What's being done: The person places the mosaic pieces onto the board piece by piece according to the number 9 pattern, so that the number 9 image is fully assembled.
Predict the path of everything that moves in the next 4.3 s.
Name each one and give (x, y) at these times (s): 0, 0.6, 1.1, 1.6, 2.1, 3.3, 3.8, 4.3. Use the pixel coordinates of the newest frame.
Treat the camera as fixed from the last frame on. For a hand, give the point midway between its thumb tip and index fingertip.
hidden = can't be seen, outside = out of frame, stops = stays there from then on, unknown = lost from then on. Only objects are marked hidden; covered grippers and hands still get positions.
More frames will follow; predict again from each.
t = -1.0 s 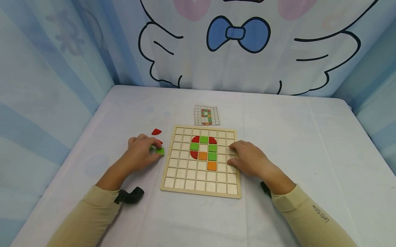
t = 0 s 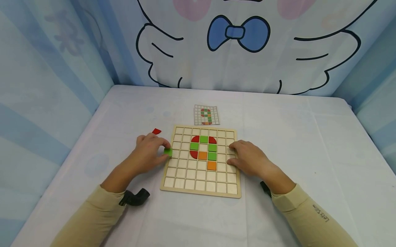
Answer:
green square tile: (168, 152) (175, 154) (181, 157) (186, 161) (191, 165) (197, 170) (200, 172) (205, 175)
left hand: (171, 152) (177, 154) (184, 157) (190, 162) (194, 164) (200, 172) (203, 173) (207, 175)

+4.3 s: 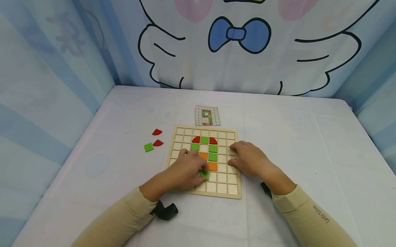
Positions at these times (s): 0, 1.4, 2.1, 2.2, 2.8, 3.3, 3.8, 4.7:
left hand: (207, 176) (214, 177) (212, 176) (212, 177) (205, 174) (198, 163) (190, 152) (169, 142)

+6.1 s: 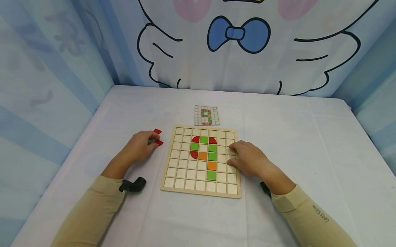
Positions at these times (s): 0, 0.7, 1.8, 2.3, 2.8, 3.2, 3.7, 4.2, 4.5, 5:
red quarter-circle tile: (159, 143) (161, 142) (164, 142) (174, 146) (183, 151) (187, 155) (191, 159) (195, 165) (198, 168) (199, 169)
left hand: (160, 142) (161, 143) (164, 143) (173, 147) (182, 152) (187, 156) (191, 160) (194, 166) (197, 169) (199, 171)

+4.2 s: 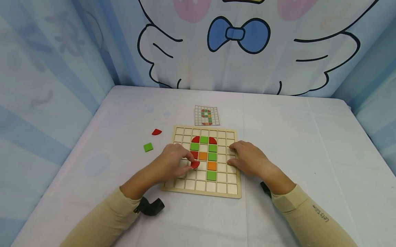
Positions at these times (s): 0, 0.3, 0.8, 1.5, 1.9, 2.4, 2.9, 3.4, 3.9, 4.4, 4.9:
red quarter-circle tile: (196, 165) (198, 167) (200, 168) (202, 170) (206, 175) (209, 180) (210, 183) stops
left hand: (195, 166) (197, 169) (199, 171) (201, 172) (206, 176) (209, 181) stops

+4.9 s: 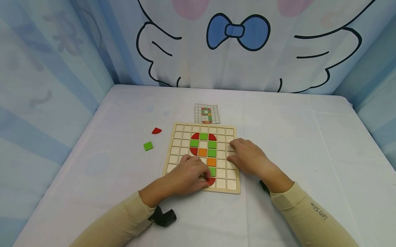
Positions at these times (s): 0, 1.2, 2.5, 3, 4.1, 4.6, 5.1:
left hand: (210, 181) (207, 173) (177, 147) (165, 144) (153, 144) (152, 145) (158, 147)

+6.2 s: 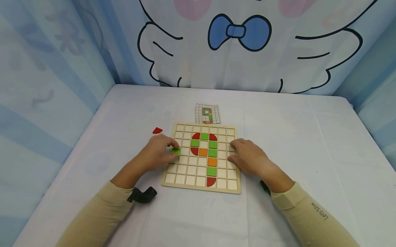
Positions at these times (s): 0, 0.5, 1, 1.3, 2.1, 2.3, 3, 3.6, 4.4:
green square tile: (176, 152) (184, 158) (189, 161) (192, 163) (196, 168) (198, 170) (199, 175) (201, 178) (201, 179)
left hand: (180, 152) (189, 159) (193, 163) (195, 164) (200, 169) (202, 171) (203, 177) (205, 179) (205, 181)

